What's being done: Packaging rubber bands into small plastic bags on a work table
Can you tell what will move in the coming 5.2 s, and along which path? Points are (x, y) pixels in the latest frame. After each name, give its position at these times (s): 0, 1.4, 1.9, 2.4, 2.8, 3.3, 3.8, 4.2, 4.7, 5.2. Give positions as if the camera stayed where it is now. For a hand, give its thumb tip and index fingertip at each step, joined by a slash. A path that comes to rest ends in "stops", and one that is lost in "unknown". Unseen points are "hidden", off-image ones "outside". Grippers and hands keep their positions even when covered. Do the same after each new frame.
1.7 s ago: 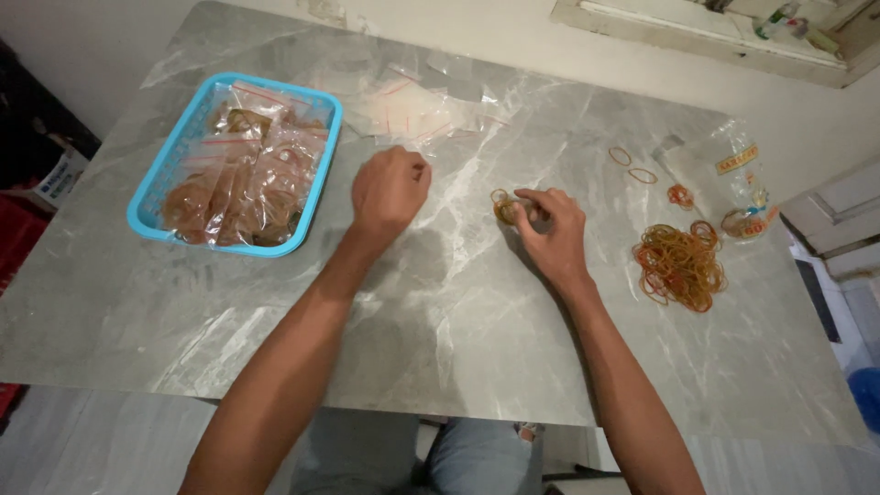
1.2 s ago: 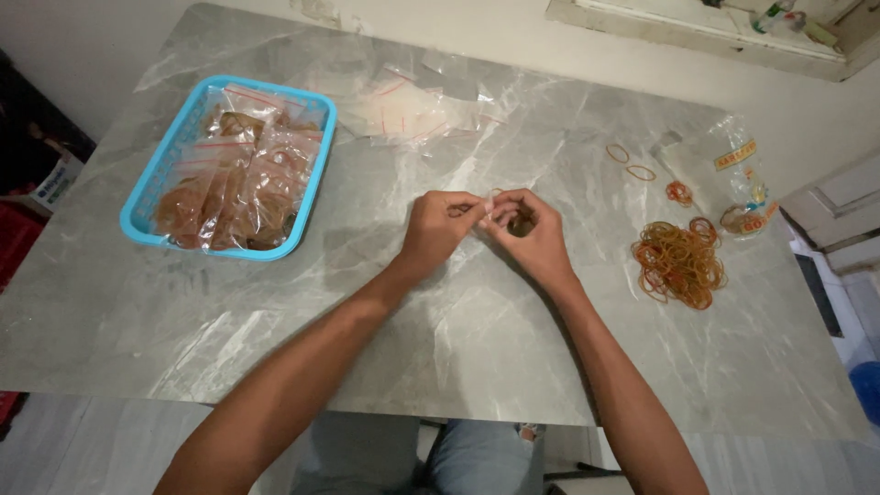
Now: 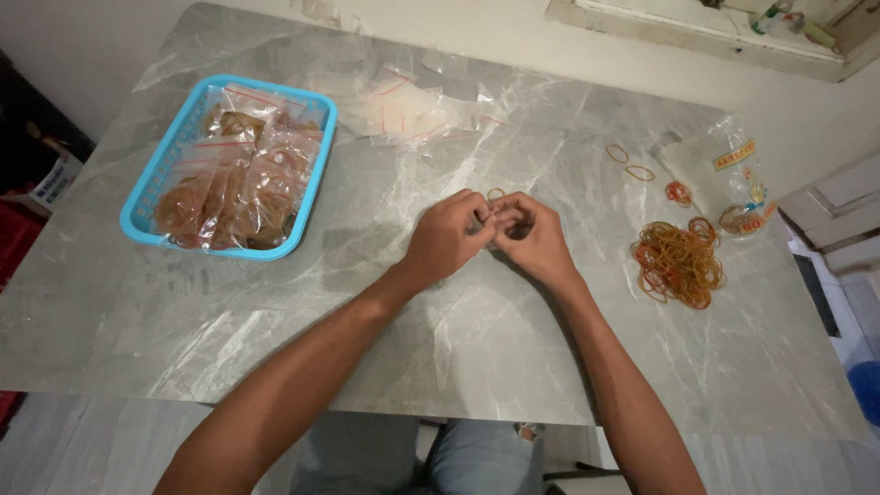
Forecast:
small clear zip bag: (488, 220) (492, 225) (495, 222) (492, 223) (494, 224) (503, 219) (504, 205) (497, 221) (494, 221) (471, 195)
left hand: (493, 222)/(481, 225) (505, 242)/(513, 198) (507, 244)/(506, 198) (510, 245)/(505, 201) (508, 246)/(510, 201) (497, 245)/(503, 195) (483, 201)/(481, 185) (510, 248)/(508, 188) (502, 237)/(505, 197) (493, 212)/(481, 166)
right hand: (492, 232)/(488, 210) (506, 228)/(499, 211) (517, 223)/(519, 208) (507, 222)/(513, 207) (498, 230)/(498, 210) (515, 225)/(518, 216) (525, 212)/(528, 195) (509, 225)/(510, 212) (496, 224)/(501, 221) (539, 195)/(542, 188)

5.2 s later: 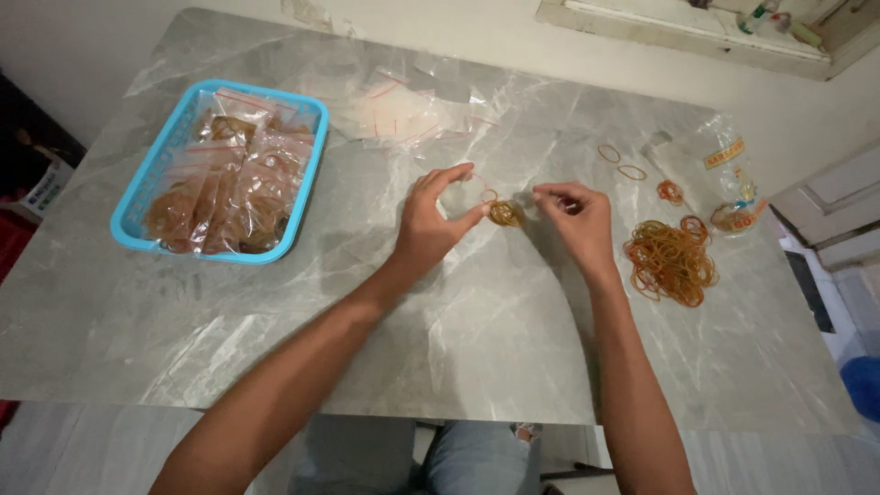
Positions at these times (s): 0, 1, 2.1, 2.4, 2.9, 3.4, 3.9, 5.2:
small clear zip bag: (463, 197) (466, 201) (482, 217) (479, 215) (463, 201) (465, 201) (466, 204) (486, 221)
tan rubber band: hidden (522, 207) (493, 214) hidden hidden hidden hidden hidden
tan rubber band: hidden hidden hidden hidden hidden (517, 220) (528, 200) (491, 218)
left hand: (486, 213)/(473, 167) (486, 217)/(476, 173) (491, 234)/(496, 193) (495, 232)/(492, 190) (490, 214)/(472, 177) (487, 216)/(474, 178) (487, 219)/(477, 179) (490, 234)/(500, 200)
right hand: (531, 196)/(534, 189) (530, 206)/(531, 196) (493, 214)/(494, 207) (505, 200)/(500, 204) (528, 218)/(532, 203) (525, 225)/(524, 215) (537, 200)/(542, 193) (492, 224)/(491, 220)

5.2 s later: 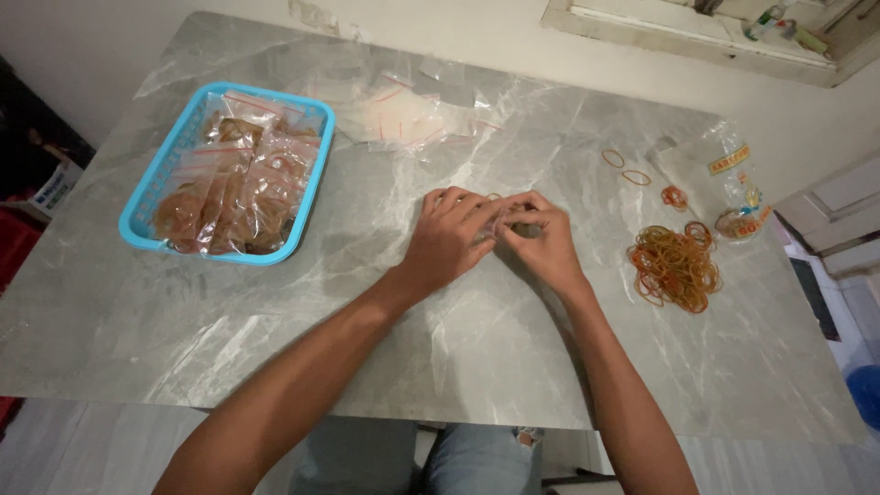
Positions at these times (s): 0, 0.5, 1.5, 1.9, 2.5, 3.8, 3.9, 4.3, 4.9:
small clear zip bag: (490, 224) (480, 215) (466, 202) (470, 206) (486, 220) (466, 207) (468, 210) (481, 215) (487, 225)
dark green rubber band: hidden hidden hidden hidden (506, 252) (505, 244) (504, 243) (512, 223) (494, 223)
left hand: (493, 238)/(504, 204) (493, 230)/(492, 190) (491, 216)/(476, 180) (487, 220)/(483, 184) (487, 237)/(496, 198) (483, 222)/(479, 185) (484, 223)/(481, 187) (483, 231)/(490, 196) (488, 238)/(499, 204)
right hand: (496, 228)/(494, 224) (510, 207)/(503, 205) (524, 233)/(529, 231) (544, 219)/(549, 215) (530, 220)/(530, 215) (518, 255)/(517, 244) (516, 252)/(518, 247) (519, 238)/(523, 229) (496, 226)/(494, 218)

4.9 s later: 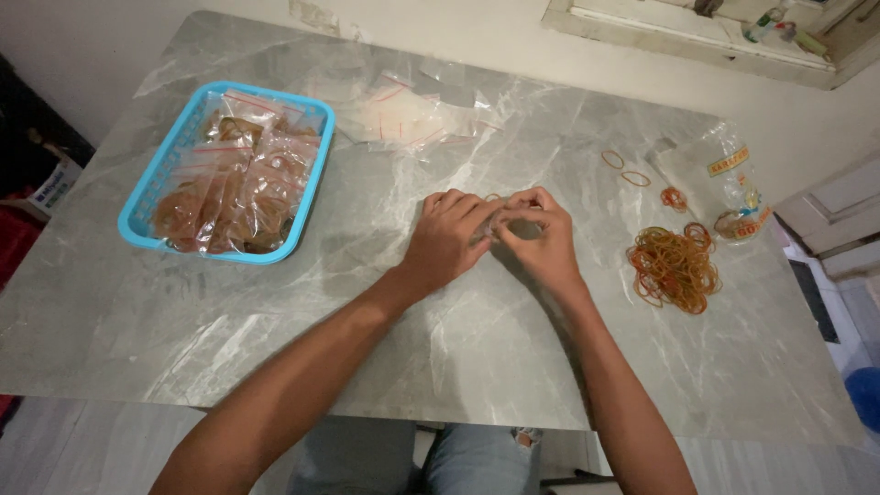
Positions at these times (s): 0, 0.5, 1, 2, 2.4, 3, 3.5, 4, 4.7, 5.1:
small clear zip bag: (487, 226) (481, 221) (480, 220) (465, 203) (464, 204) (469, 208) (480, 219) (483, 223) (479, 219) (471, 207)
tan rubber band: hidden hidden hidden (513, 225) (513, 227) (526, 217) (512, 222) (491, 222) hidden hidden
left hand: (488, 239)/(499, 205) (488, 236)/(494, 199) (495, 238)/(501, 199) (482, 215)/(477, 180) (480, 216)/(475, 181) (479, 222)/(483, 186) (486, 233)/(498, 196) (488, 240)/(501, 203) (485, 232)/(498, 200) (485, 221)/(484, 188)
right hand: (496, 227)/(494, 219) (495, 218)/(487, 239) (492, 223)/(502, 222) (523, 232)/(517, 216) (523, 233)/(526, 230) (543, 223)/(548, 215) (524, 226)/(526, 221) (498, 226)/(498, 223) (491, 229)/(488, 224) (522, 212)/(519, 200)

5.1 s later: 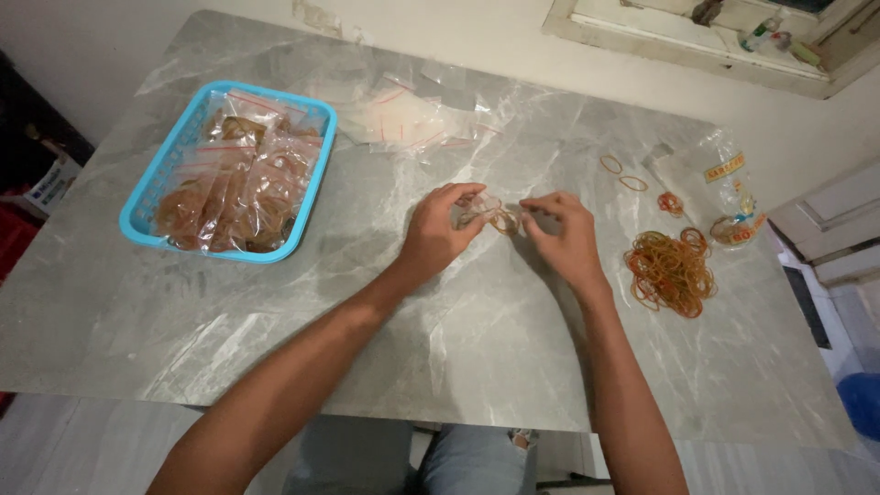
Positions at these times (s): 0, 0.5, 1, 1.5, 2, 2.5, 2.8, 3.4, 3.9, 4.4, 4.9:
small clear zip bag: (473, 209) (469, 209) (472, 211) (475, 214) (490, 226) (481, 220) (484, 222) (485, 224) (466, 209) stops
tan rubber band: hidden (506, 228) (512, 227) (522, 211) (503, 227) hidden hidden hidden hidden hidden hidden
left hand: (486, 222)/(485, 190) (482, 220)/(480, 189) (481, 223)/(484, 191) (481, 224)/(486, 193) (488, 242)/(503, 211) (487, 233)/(496, 199) (487, 238)/(499, 202) (489, 239)/(501, 205) (478, 222)/(480, 189) stops
right hand: (523, 214)/(520, 202) (520, 229)/(516, 221) (524, 232)/(529, 229) (531, 222)/(533, 215) (510, 235)/(513, 227) (505, 216)/(501, 216) (500, 225)/(499, 219) (501, 224)/(504, 218) (522, 238)/(518, 220) (515, 242)/(518, 235) (534, 222)/(535, 217)

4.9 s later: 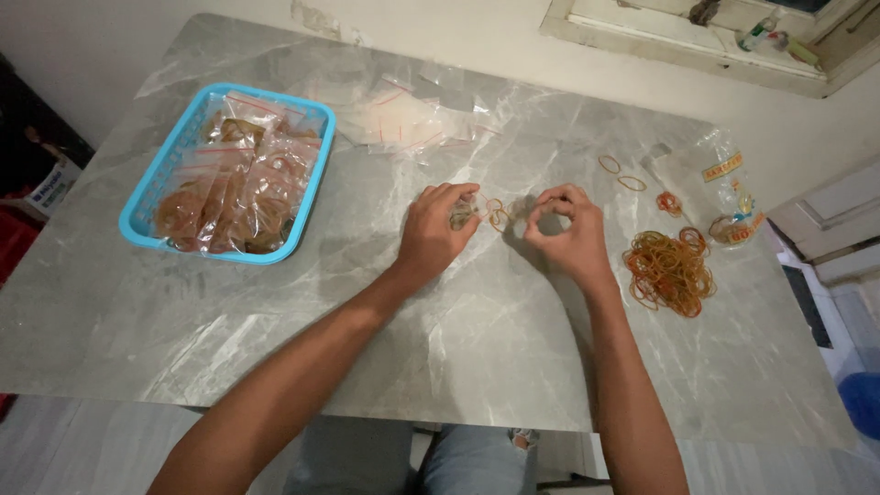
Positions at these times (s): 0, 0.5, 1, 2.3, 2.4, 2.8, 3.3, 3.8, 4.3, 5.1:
small clear zip bag: (465, 210) (487, 226) (481, 219) (466, 212) (465, 212) (466, 212) (480, 222) (480, 222) (471, 214) (469, 212)
tan rubber band: (520, 223) (499, 230) hidden hidden hidden hidden hidden hidden hidden hidden
tan rubber band: (494, 205) (494, 205) (494, 205) (494, 205) (494, 205) (494, 205) (494, 205) (494, 205) (494, 205) (513, 208)
left hand: (477, 222)/(479, 190) (487, 241)/(498, 212) (483, 239)/(494, 204) (478, 223)/(480, 192) (478, 223)/(480, 193) (477, 225)/(480, 193) (484, 238)/(494, 204) (485, 240)/(495, 207) (484, 227)/(485, 195) (481, 227)/(480, 194)
right hand: (533, 223)/(533, 218) (508, 236)/(511, 231) (500, 229)/(485, 230) (513, 232)/(513, 228) (514, 235)/(516, 234) (526, 226)/(531, 222) (517, 237)/(517, 230) (495, 224)/(487, 226) (518, 207)/(517, 201) (524, 210)/(529, 209)

